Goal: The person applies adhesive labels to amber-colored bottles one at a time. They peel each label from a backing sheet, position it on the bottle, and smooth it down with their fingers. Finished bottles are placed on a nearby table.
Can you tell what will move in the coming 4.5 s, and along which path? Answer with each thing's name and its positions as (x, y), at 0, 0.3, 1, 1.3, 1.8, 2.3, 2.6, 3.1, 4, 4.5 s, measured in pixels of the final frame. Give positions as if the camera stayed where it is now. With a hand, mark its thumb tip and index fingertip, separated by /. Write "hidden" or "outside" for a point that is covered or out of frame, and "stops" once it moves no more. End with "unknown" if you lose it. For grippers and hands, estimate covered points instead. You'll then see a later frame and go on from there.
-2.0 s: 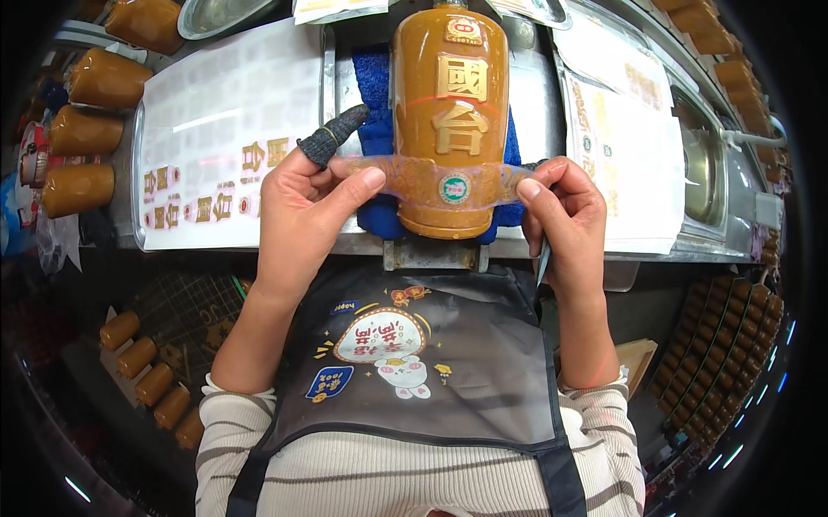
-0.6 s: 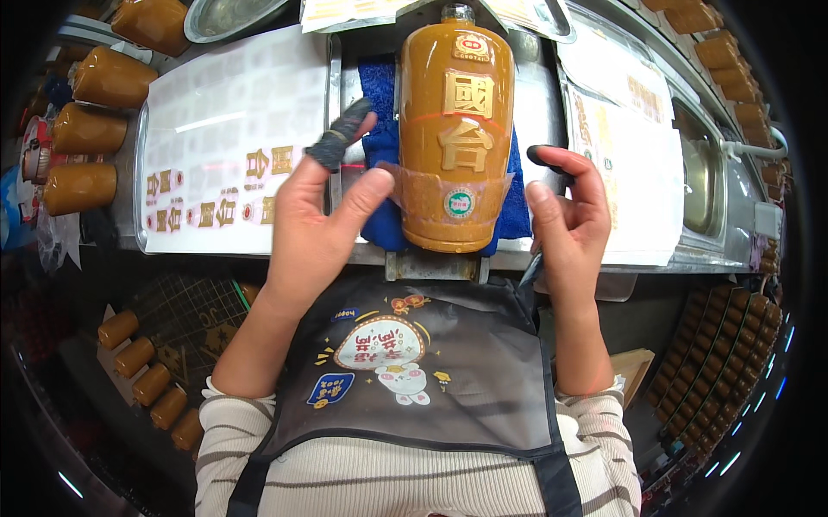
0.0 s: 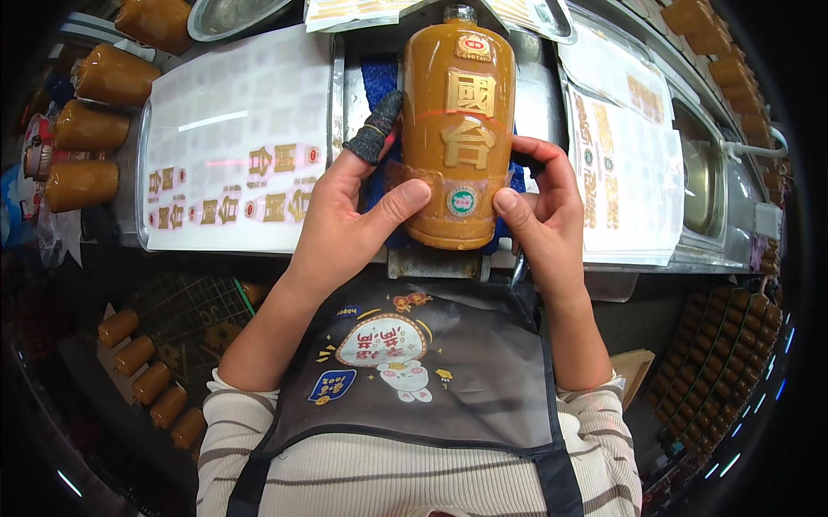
dark blue scraper card: (519, 270) (524, 270) (521, 266) (522, 264) (527, 260) (527, 283) (508, 291) (513, 292) (502, 229) (533, 212)
left hand: (426, 188)/(402, 115) (427, 188)/(408, 115) (430, 188)/(407, 114) (456, 205)/(416, 115) (458, 199)/(423, 123) (419, 202)/(396, 122) (432, 219)/(406, 123) stops
right hand: (493, 191)/(512, 142) (497, 191)/(512, 142) (497, 186)/(510, 140) (500, 191)/(508, 141) (500, 184)/(504, 139) (506, 202)/(520, 153) (488, 215)/(515, 160) (491, 211)/(514, 157) (515, 221)/(552, 192) (531, 215)/(559, 190)

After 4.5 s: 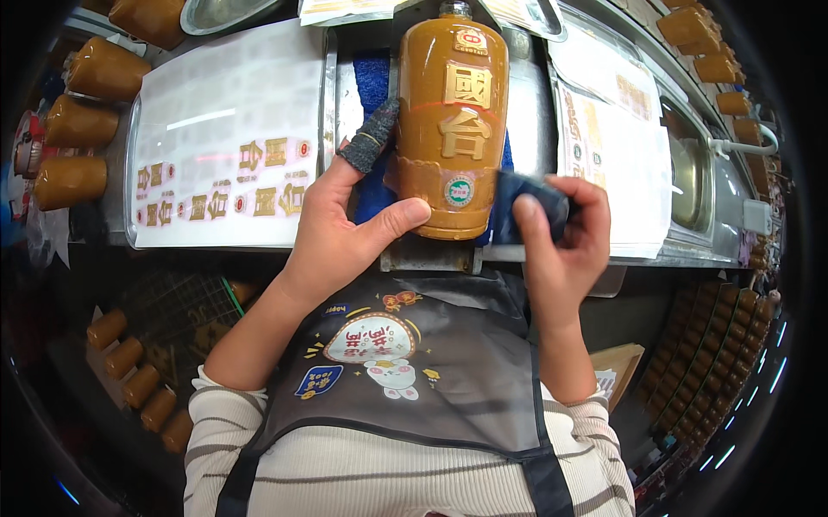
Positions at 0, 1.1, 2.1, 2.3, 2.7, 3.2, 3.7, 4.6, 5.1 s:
amber bottle with gold characters: (452, 125) (446, 128) (461, 101) (438, 113) (431, 113) (431, 114) (436, 118) (439, 123) (431, 120)
translucent label strip with green seal: (458, 190) (458, 195) (450, 186) (448, 185) (441, 184) (441, 186) (447, 187) (451, 183) (416, 177)
dark blue scraper card: (527, 207) (501, 245) (506, 259) (487, 262) hidden hidden hidden (513, 279) (491, 237)
left hand: (429, 207)/(399, 118) (430, 217)/(411, 149) (464, 236)/(470, 188) (435, 246)/(437, 207) (406, 258)/(391, 229) (395, 258)/(375, 229) (408, 259)/(395, 221) (450, 230)/(434, 127) (432, 235)/(394, 114)
right hand: (526, 209)/(552, 186) (504, 241)/(511, 229) (476, 249)/(499, 212) (462, 256)/(484, 214) (442, 268)/(456, 228) (441, 269)/(454, 230) (453, 270)/(468, 233) (522, 205)/(523, 183) (478, 240)/(489, 182)

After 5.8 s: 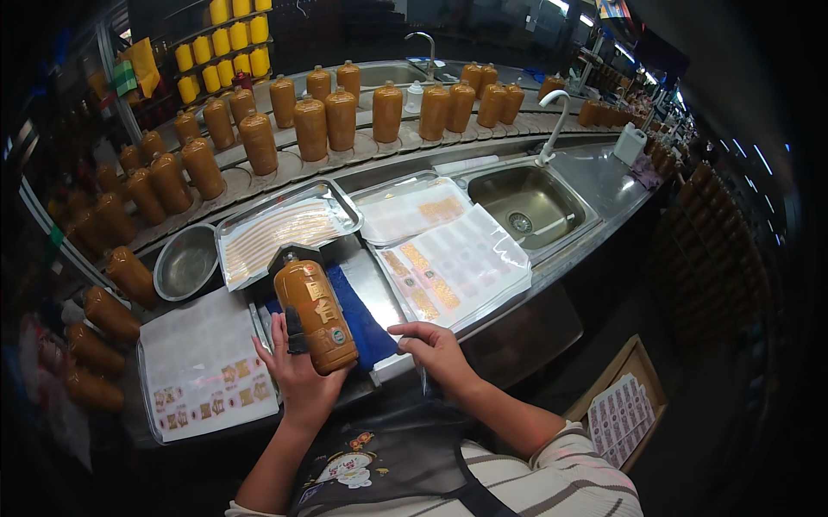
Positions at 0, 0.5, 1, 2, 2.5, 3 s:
dark blue scraper card: (423, 379) (462, 348) (426, 217) (537, 228) (582, 271) hidden
left hand: (351, 368)/(314, 329) (315, 374)/(261, 330) (259, 194)/(264, 189) (357, 81)/(353, 71) (390, 58)/(386, 52) (397, 61)/(403, 55)
right hand: (401, 340)/(389, 328) (440, 316)/(426, 312) (397, 175)/(390, 171) (534, 195)/(532, 189) (589, 244)/(590, 238) (601, 307)/(606, 301)

